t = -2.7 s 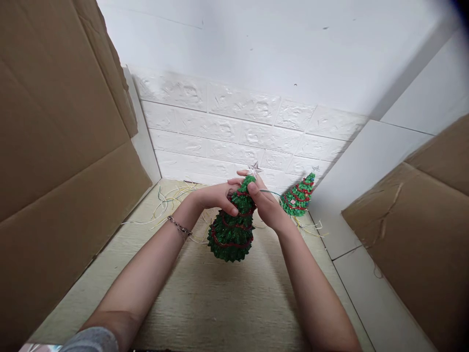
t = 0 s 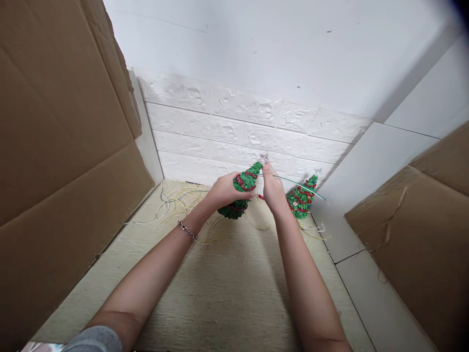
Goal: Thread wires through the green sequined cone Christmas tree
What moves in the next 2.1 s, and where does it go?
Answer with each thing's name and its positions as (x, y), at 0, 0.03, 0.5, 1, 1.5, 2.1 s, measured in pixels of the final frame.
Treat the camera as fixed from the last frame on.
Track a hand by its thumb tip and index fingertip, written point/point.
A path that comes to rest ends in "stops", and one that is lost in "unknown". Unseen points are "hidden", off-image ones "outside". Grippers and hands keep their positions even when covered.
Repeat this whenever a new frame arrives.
thin green wire: (295, 182) (295, 182) (295, 180) (291, 172) (287, 161) (258, 178)
right hand: (265, 159)/(260, 157) (263, 160)/(259, 158) (309, 166)/(295, 148) unknown

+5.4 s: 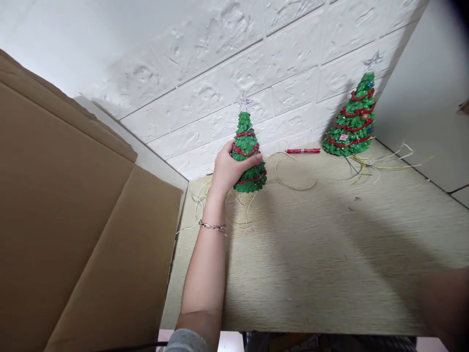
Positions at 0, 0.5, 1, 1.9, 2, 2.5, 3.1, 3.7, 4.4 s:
green sequined cone Christmas tree: (247, 154) (235, 146) (235, 157) (240, 183) (238, 186) (234, 189) (239, 197) (240, 198) (236, 185)
thin yellow wire: (287, 186) (287, 186) (276, 180) (285, 129) (276, 137) (270, 141) (262, 149) (255, 127) (272, 105)
left hand: (261, 156)/(250, 147) (250, 145)/(232, 134) (248, 151)/(237, 141) (224, 187)/(253, 156) (218, 191)/(255, 159) (207, 192)/(257, 157) (217, 200)/(258, 169) (215, 199)/(264, 168) (216, 183)/(254, 155)

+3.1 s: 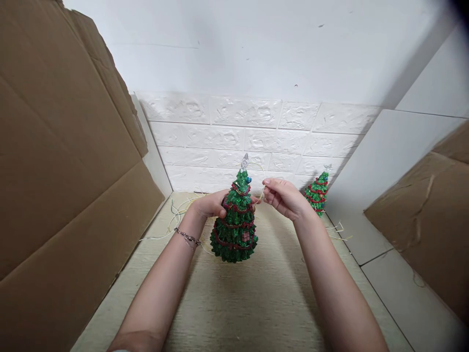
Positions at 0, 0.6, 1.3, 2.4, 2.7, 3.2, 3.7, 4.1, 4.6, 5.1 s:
green sequined cone Christmas tree: (236, 221) (237, 221) (237, 210) (242, 196) (243, 198) (241, 195) (245, 196) (244, 194) (243, 189) (243, 189)
thin yellow wire: (263, 193) (266, 179) (279, 172) (280, 182) (279, 183) (277, 186) (275, 188) (276, 184) (274, 190) (269, 181)
left hand: (224, 216)/(253, 205) (225, 215)/(258, 206) (227, 204)/(254, 194) (239, 187)/(250, 184) (240, 189)/(252, 186) (241, 186)/(250, 184) (249, 189)/(253, 185) (248, 187)/(252, 183) (249, 182)/(250, 180) (248, 183)/(247, 176)
right hand: (261, 181)/(264, 185) (259, 187)/(260, 190) (260, 178)/(262, 182) (252, 182)/(250, 186) (252, 183)/(251, 186) (249, 185)/(247, 189) (253, 181)/(251, 165) (271, 173)/(264, 156) (248, 185)/(256, 159) (271, 175)/(263, 158)

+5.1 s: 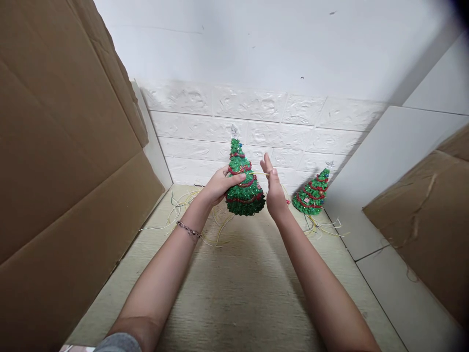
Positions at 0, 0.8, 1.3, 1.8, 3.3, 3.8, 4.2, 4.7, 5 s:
green sequined cone Christmas tree: (243, 182) (239, 178) (245, 182) (244, 182) (233, 175) (233, 170) (232, 170) (231, 168) (228, 172)
thin green wire: hidden (252, 212) hidden hidden (241, 215) (246, 208) hidden hidden hidden
left hand: (248, 176)/(247, 170) (242, 169)/(244, 167) (252, 180)/(250, 171) (251, 177)/(249, 170) (231, 165)/(232, 156) (222, 162)/(228, 151) (220, 154)/(226, 155) (210, 146)/(222, 152) (212, 141)/(224, 151)
right hand: (271, 169)/(263, 152) (245, 178)/(266, 160) (285, 165)/(272, 149) unknown

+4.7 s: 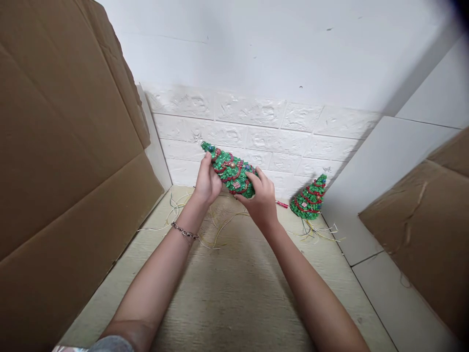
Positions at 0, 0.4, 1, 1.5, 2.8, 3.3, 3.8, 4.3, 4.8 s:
green sequined cone Christmas tree: (232, 171) (228, 175) (229, 178) (230, 173) (232, 175) (236, 171) (231, 174) (220, 191) (226, 196)
thin green wire: hidden hidden hidden hidden hidden (278, 176) (278, 182) (260, 208) (241, 235)
left hand: (212, 149)/(223, 155) (213, 145)/(225, 155) (219, 156)/(223, 158) (224, 153)/(221, 161) (222, 162)/(222, 168) (224, 159)/(224, 160) (219, 156)/(219, 162) (217, 173)/(223, 167) (233, 181)/(234, 176)
right hand: (237, 194)/(244, 174) (234, 196)/(243, 176) (232, 197)/(241, 176) (235, 194)/(236, 177) (236, 193)/(237, 178) (240, 192)/(238, 179) (233, 197)/(229, 185) (255, 182)/(251, 174) (257, 184)/(253, 183)

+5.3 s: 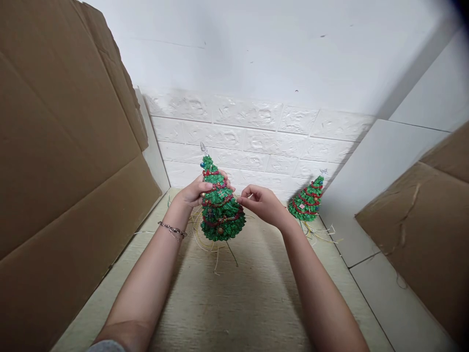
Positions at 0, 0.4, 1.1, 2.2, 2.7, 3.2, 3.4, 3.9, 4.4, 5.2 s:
green sequined cone Christmas tree: (218, 202) (208, 212) (210, 210) (227, 181) (218, 178) (199, 171) (203, 173) (210, 178) (215, 181) (226, 188)
thin green wire: (232, 254) (209, 274) (216, 271) hidden hidden hidden hidden hidden hidden hidden
thin yellow wire: hidden hidden hidden hidden hidden (243, 198) (243, 198) (247, 198) (257, 198) (272, 207)
left hand: (213, 188)/(225, 179) (196, 197)/(214, 189) (195, 197)/(214, 187) (232, 167)/(229, 162) (225, 161)/(217, 158) (205, 156)/(195, 152) (210, 158)/(200, 155) (220, 163)/(210, 159) (223, 166)/(215, 163) (232, 182)/(227, 170)
right hand: (236, 200)/(242, 203) (235, 207)/(238, 209) (229, 225)/(226, 199) (226, 213)/(235, 174) (241, 189)/(243, 177) (248, 213)/(245, 217) (248, 213)/(245, 214) (260, 202)/(253, 202) (264, 184)/(254, 181) (281, 176)/(278, 174)

